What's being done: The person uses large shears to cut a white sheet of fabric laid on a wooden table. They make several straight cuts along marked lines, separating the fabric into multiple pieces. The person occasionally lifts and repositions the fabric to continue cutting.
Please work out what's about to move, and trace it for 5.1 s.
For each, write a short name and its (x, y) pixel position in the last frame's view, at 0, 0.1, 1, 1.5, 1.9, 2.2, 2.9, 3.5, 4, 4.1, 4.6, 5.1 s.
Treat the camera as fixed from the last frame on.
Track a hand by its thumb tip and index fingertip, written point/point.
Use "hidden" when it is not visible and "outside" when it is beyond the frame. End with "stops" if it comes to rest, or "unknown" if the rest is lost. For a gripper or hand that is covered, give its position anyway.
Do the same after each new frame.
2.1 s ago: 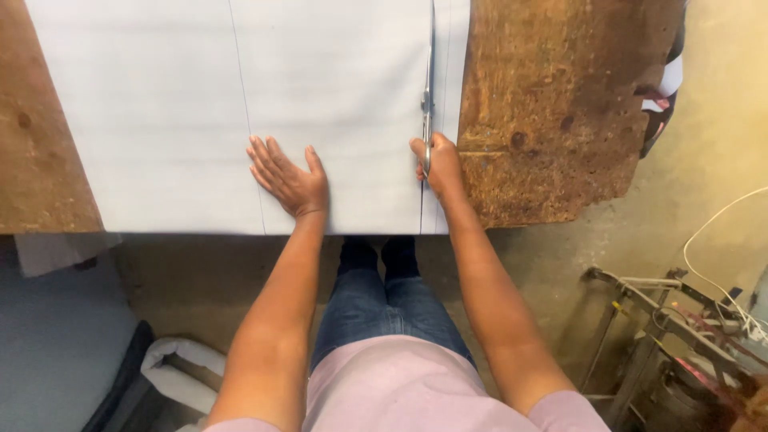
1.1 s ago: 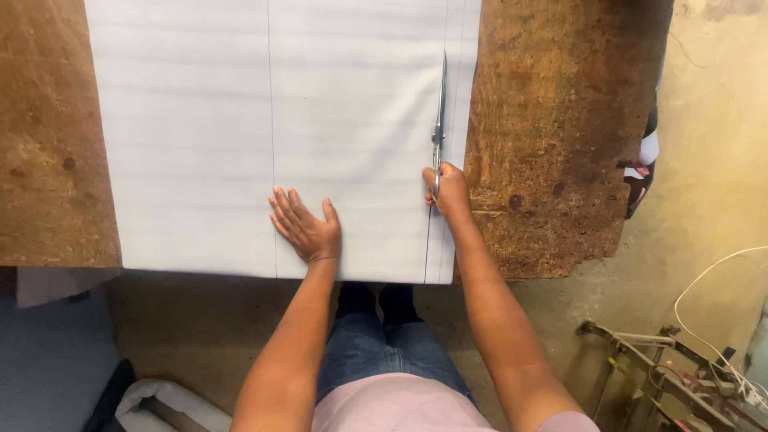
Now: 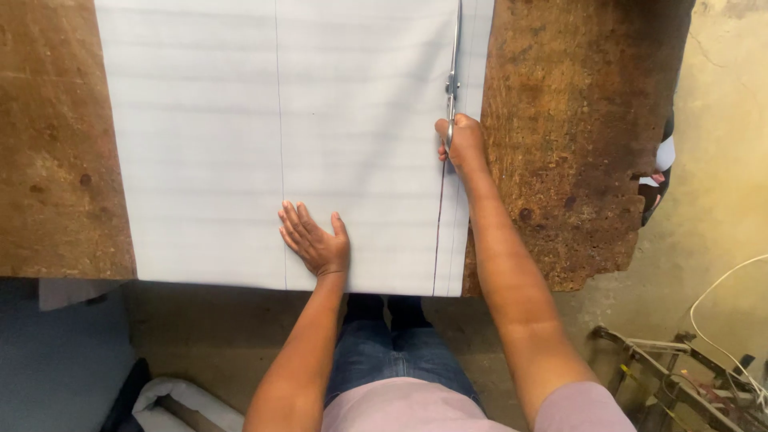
large metal shears: (452, 86) (454, 85) (460, 20) (459, 1) outside outside (465, 6) (354, 212) (359, 228) (363, 220) (361, 230) (370, 241)
white fabric sheet: (290, 138) (290, 138) (290, 138) (290, 138) (290, 138) (290, 138) (290, 138) (290, 138) (290, 138) (290, 138) (290, 138) (307, 262)
left hand: (335, 216)/(300, 205) (336, 216)/(301, 204) (334, 217)/(300, 207) (331, 215)/(298, 205) (331, 214)/(298, 204) (332, 214)/(299, 205) (334, 213)/(300, 203) (335, 211)/(304, 201) (302, 288)/(306, 284) (305, 276)/(309, 271) (313, 261)/(315, 263) (291, 315)/(300, 309)
right hand: (440, 124)/(443, 135) (441, 125)/(444, 133) (445, 60)/(451, 71) (445, 46)/(453, 53) (448, 29)/(456, 33) (450, 16)/(459, 22) (448, 53)/(452, 58) (353, 230)/(370, 230) (354, 230)/(366, 232) (359, 230)/(368, 235) (358, 228)/(366, 231) (380, 238)/(386, 236)

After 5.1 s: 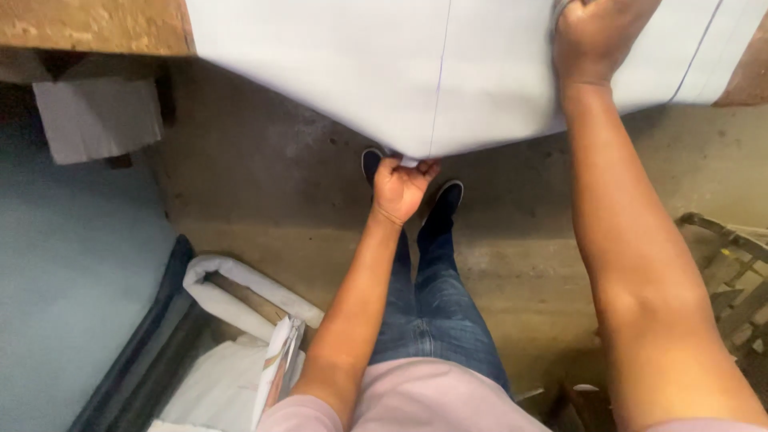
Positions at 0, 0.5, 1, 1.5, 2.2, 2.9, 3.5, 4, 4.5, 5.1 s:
large metal shears: (559, 12) (512, 164) (420, 264) (422, 243) (421, 216) (421, 213) (427, 171) (427, 155) (428, 134) (435, 82)
white fabric sheet: (442, 60) (432, 102) (433, 104) (432, 105) (419, 107) (426, 98) (419, 72) (416, 57) (416, 40) (417, 17)
left hand: (399, 155)/(411, 147) (394, 162)/(410, 161) (395, 156)/(411, 158) (388, 161)/(398, 171) (393, 175)/(405, 187) (395, 178)/(405, 190) (393, 174)/(399, 185) (395, 174)/(400, 183) (390, 170)/(397, 180) (391, 171)/(404, 170)
right hand: (581, 3)/outside (482, 212)/(491, 225) (414, 312)/(417, 320) (409, 286)/(410, 292) (404, 256)/(407, 264) (405, 253)/(410, 265) (410, 219)/(414, 230) (411, 199)/(413, 211) (410, 179)/(412, 195) (413, 135)/(420, 155)

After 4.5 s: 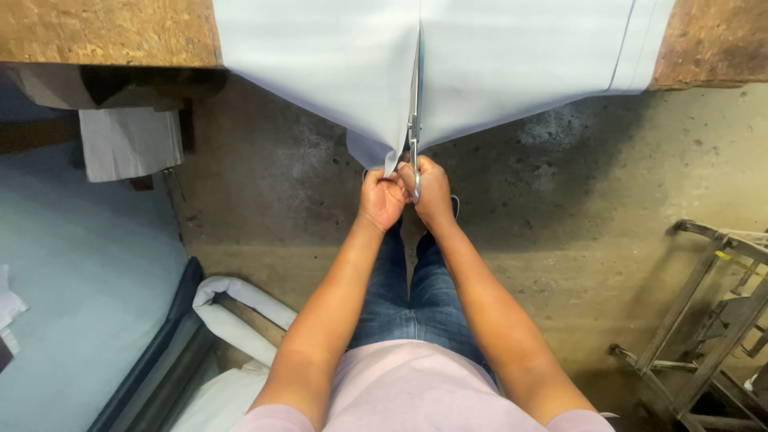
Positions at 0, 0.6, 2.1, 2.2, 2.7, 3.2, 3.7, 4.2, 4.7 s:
large metal shears: (414, 126) (417, 81) outside outside outside outside outside outside outside
white fabric sheet: (404, 60) (406, 44) outside stops
left hand: (385, 166)/(393, 175) (388, 170)/(399, 170) outside outside outside outside outside outside outside
right hand: (401, 164)/(404, 179) (401, 126)/(408, 142) (410, 31)/(415, 49) (410, 24)/(417, 42) outside/(417, 1) outside outside outside outside

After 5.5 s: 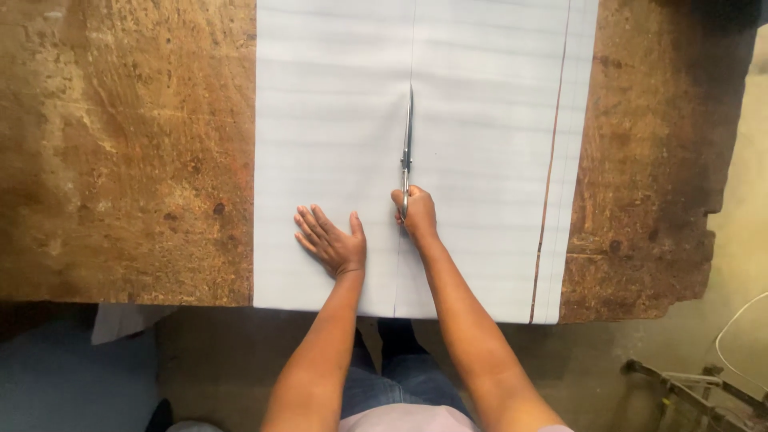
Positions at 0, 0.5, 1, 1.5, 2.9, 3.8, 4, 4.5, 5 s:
large metal shears: (406, 160) (408, 132) (407, 133) (411, 112) (415, 69) (418, 24) (418, 25) (440, 165) (487, 342)
left hand: (356, 215)/(313, 207) (356, 215)/(314, 208) (355, 215)/(313, 207) (356, 216)/(315, 208) (357, 217)/(316, 208) (357, 217)/(316, 209) (357, 218)/(316, 209) (357, 215)/(317, 207) (357, 224)/(344, 216)
right hand: (393, 196)/(396, 204) (394, 165)/(398, 174) (397, 165)/(399, 175) (397, 142)/(401, 152) (402, 103)/(406, 112) (405, 59)/(408, 69) (405, 62)/(408, 72) (433, 201)/(437, 212) (481, 380)/(486, 388)

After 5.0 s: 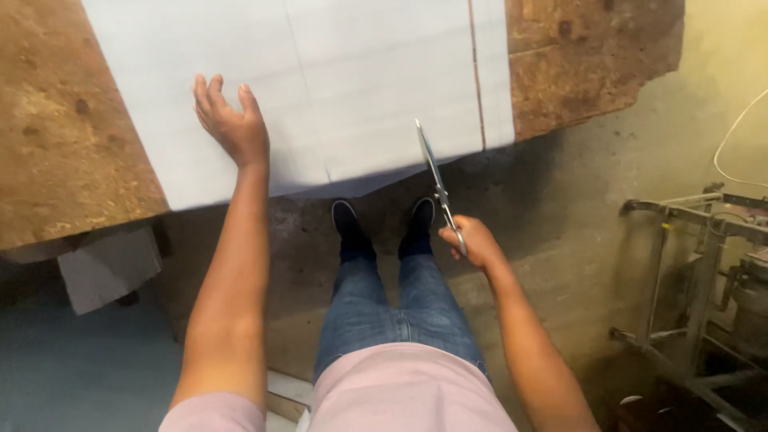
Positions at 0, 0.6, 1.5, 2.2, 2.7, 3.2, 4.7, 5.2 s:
large metal shears: (440, 193) (446, 180) (478, 183) (522, 254) (518, 233) (521, 231) (505, 215) (503, 216)
narrow white fabric strip: (493, 78) (495, 113) (505, 123) (531, 131) (536, 137) (544, 142) (541, 143) (533, 142)
left hand: (244, 91)/(225, 84) (480, 182)/(462, 176) (471, 173)/(464, 173) (493, 154)/(492, 162) (503, 170)/(496, 176) (508, 181)/(502, 187) (501, 199)/(496, 205) (494, 203)/(490, 209)
right hand: (441, 233)/(450, 239) (460, 214)/(455, 216) (495, 224)/(498, 229) (530, 298)/(533, 294) (512, 275)/(516, 276) (517, 272)/(519, 274) (502, 252)/(505, 258) (501, 251)/(503, 258)

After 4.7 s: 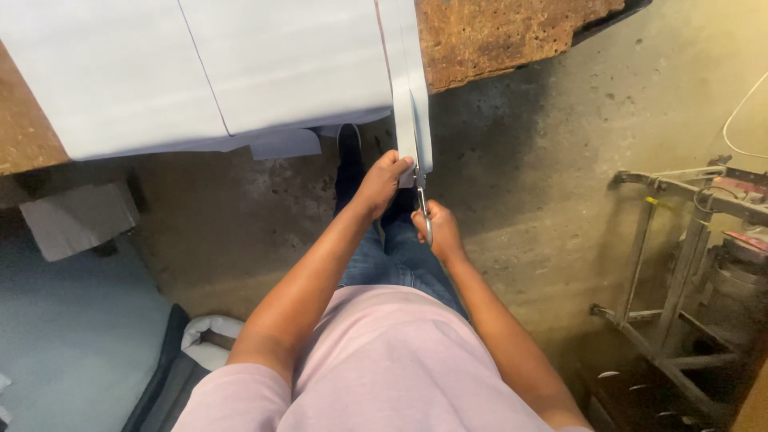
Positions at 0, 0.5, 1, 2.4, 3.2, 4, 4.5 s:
large metal shears: (419, 175) (417, 177) (414, 161) (408, 104) (402, 71) (398, 36) outside
narrow white fabric strip: (409, 91) (409, 91) (405, 87) (402, 83) (398, 82) (398, 73) (401, 71)
left hand: (411, 158)/(407, 164) (409, 162)/(405, 168) (404, 162)/(401, 168) (404, 169)/(402, 174) stops
right hand: (413, 213)/(417, 220) (412, 213)/(416, 220) (409, 193)/(413, 200) (403, 143)/(409, 149) (398, 115)/(404, 123) (394, 79)/(401, 88) (388, 45)/(396, 55)

